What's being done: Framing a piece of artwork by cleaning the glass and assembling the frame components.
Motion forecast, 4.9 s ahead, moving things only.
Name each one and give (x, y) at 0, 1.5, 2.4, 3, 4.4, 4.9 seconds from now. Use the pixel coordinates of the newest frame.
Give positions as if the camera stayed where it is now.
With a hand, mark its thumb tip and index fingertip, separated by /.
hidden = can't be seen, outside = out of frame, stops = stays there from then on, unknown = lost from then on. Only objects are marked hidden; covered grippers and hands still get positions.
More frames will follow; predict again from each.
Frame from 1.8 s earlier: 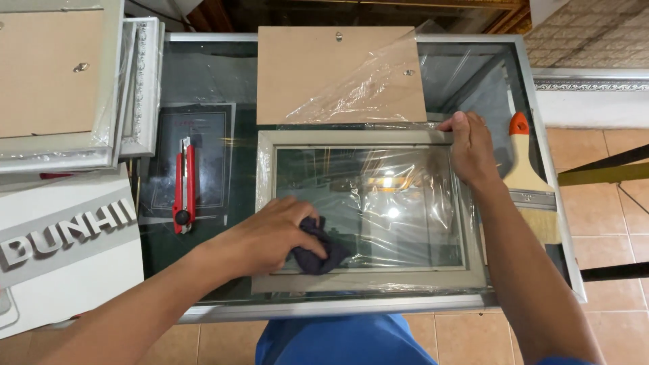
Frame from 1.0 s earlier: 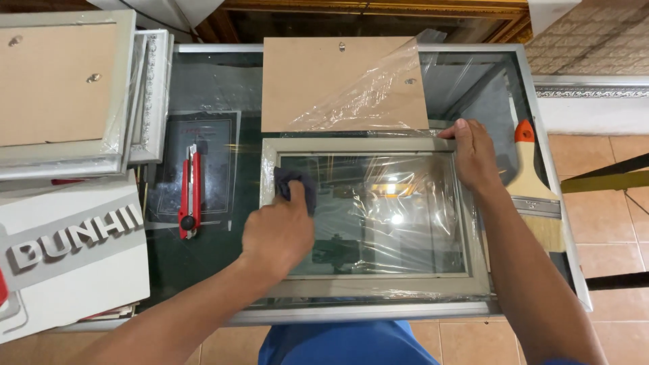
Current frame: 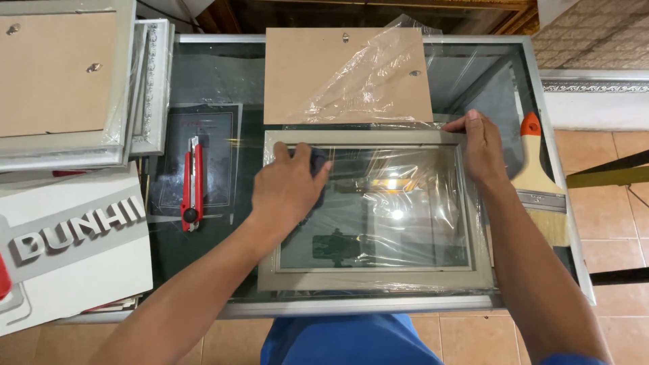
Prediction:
dark blue cloth: (317, 162) (311, 237) (331, 196) (335, 175) (477, 96) (477, 96)
wide paintbrush with orange tip: (536, 187) (536, 187) (536, 187) (536, 187) (529, 188) (552, 163)
left hand: (325, 165)/(302, 159) (290, 258)/(309, 238) (335, 201)/(318, 186) (339, 180)/(327, 161) (271, 127)/(262, 118) (272, 136)/(269, 137)
right hand: (474, 113)/(446, 127) (478, 112)/(446, 129) (476, 115)/(447, 128) (477, 114)/(447, 128) (514, 127)/(541, 129) (579, 128)/(574, 124)

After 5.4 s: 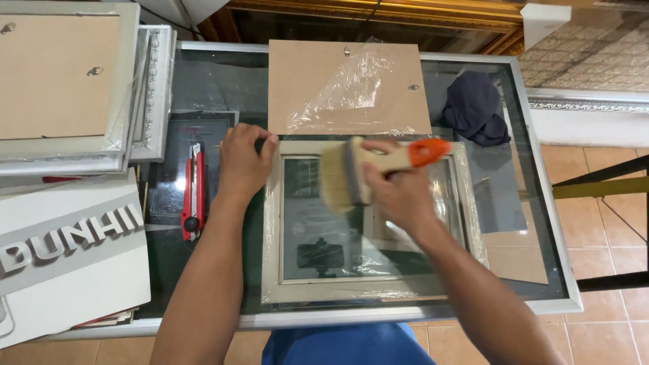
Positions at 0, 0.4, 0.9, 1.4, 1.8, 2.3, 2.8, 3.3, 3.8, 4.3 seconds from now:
wide paintbrush with orange tip: (369, 166) (432, 179) (512, 215) (385, 239) (483, 273) (425, 258) (375, 259) (321, 187) (338, 171) (501, 157)
right hand: (363, 174)/(363, 151) (425, 178)/(425, 158) (516, 213)/(517, 191) (381, 247)/(372, 215) (495, 290)/(464, 270) (437, 273)/(412, 262) (390, 271)/(369, 267) (324, 193)/(304, 187) (335, 165)/(339, 135) (509, 154)/(503, 141)

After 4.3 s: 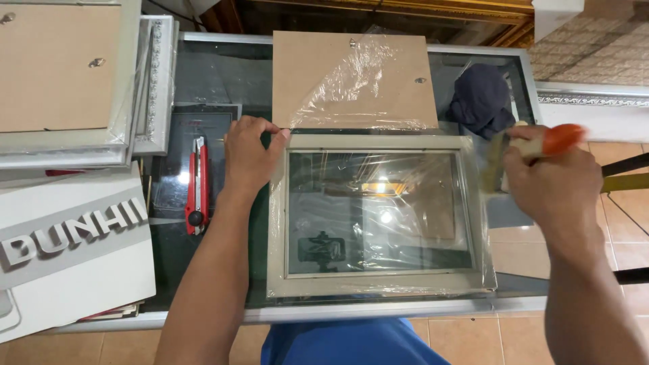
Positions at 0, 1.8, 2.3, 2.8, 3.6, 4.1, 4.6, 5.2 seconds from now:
wide paintbrush with orange tip: (515, 154) (509, 168) (533, 164) stops
city print with Dunhill ad on reverse: (66, 243) (66, 243) (55, 254) (35, 271) (391, 233) (380, 212) stops
right hand: (520, 152)/(515, 138) (506, 138)/(530, 163) (442, 152)/(452, 142) (427, 184)/(426, 160) (485, 224)/(486, 231) (450, 219)/(483, 178) (399, 232)/(404, 190) (418, 198)/(419, 164)

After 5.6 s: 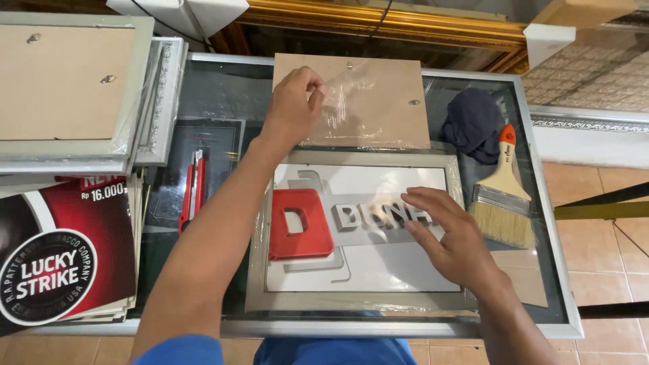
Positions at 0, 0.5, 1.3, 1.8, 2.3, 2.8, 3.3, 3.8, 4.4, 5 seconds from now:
brown backing board: (351, 101) (351, 101) (351, 101) (351, 101) (353, 95) (370, 229) (366, 221) (363, 224) (364, 224) (362, 219)
clear plastic film: (350, 114) (363, 195) (367, 230) (363, 227) (363, 227) hidden hidden hidden hidden hidden
left hand: (321, 92)/(319, 91) (300, 223)/(304, 221) (327, 308)/(331, 284) (371, 306)/(384, 274) (373, 307)/(383, 281) (356, 309)/(369, 299) (373, 307)/(378, 282) (377, 317)/(386, 294) (311, 277)/(283, 239) (301, 158)/(301, 154)
right hand: (409, 226)/(402, 199) (433, 144)/(436, 149) (442, 285)/(445, 287) (397, 109)/(394, 76) (384, 94)/(407, 50) (417, 176)/(428, 177) (416, 289)/(389, 244) (409, 287)/(389, 246) (401, 297)/(428, 241) (417, 163)/(419, 153)

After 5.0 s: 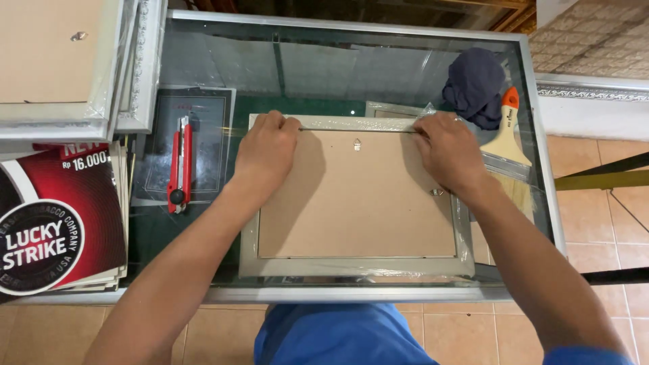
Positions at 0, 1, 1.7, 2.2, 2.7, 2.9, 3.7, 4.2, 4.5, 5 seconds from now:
left hand: (294, 135)/(293, 130) (261, 199)/(255, 205) (261, 198)/(256, 205) (260, 197)/(256, 199) (293, 270)/(297, 259) (288, 264)/(291, 257) (257, 197)/(256, 191) (298, 134)/(302, 133) (302, 132)/(305, 130) (275, 205)/(245, 201)
right hand: (414, 139)/(416, 127) (453, 198)/(456, 204) (456, 195)/(457, 201) (454, 194)/(453, 201) (419, 275)/(410, 261) (429, 267)/(421, 257) (453, 198)/(455, 207) (423, 136)/(422, 135) (420, 137)/(418, 138) (445, 206)/(469, 194)

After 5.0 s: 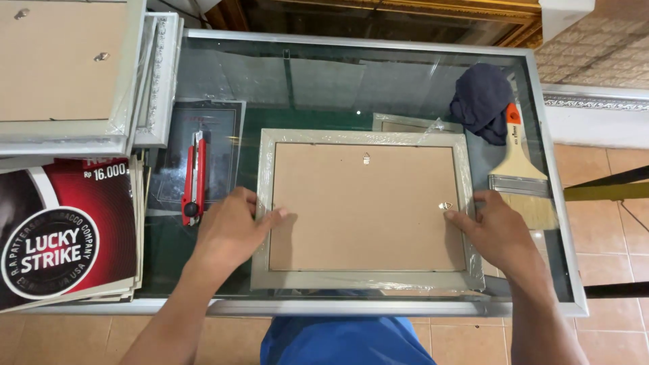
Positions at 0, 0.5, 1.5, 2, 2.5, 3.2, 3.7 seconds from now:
silver picture frame with glass: (366, 208) (366, 176) (449, 210) hidden hidden (427, 182) (425, 178)
city print with Dunhill ad on reverse: hidden hidden (449, 210) hidden hidden (427, 182) (425, 178)
left hand: (282, 214)/(253, 209) (221, 140)/(196, 144) (338, 109)/(309, 64) (358, 112)/(331, 79) stops
right hand: (453, 216)/(477, 203) (547, 161)/(593, 156) (373, 273)/(401, 270) unknown

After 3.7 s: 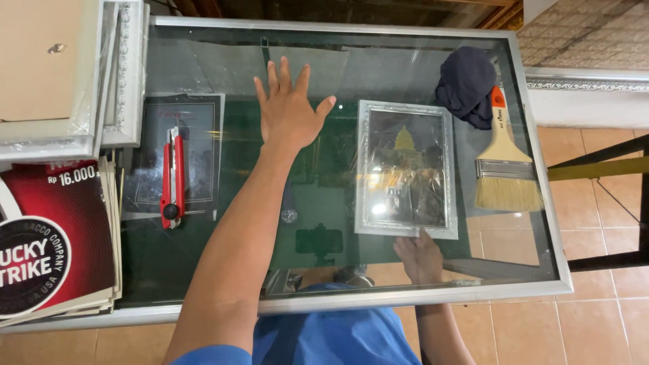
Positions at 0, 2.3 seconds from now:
silver picture frame with glass: (407, 169) (394, 188)
city print with Dunhill ad on reverse: (407, 169) (392, 190)
right hand: (423, 234)/(409, 233) (369, 131)/(385, 100)

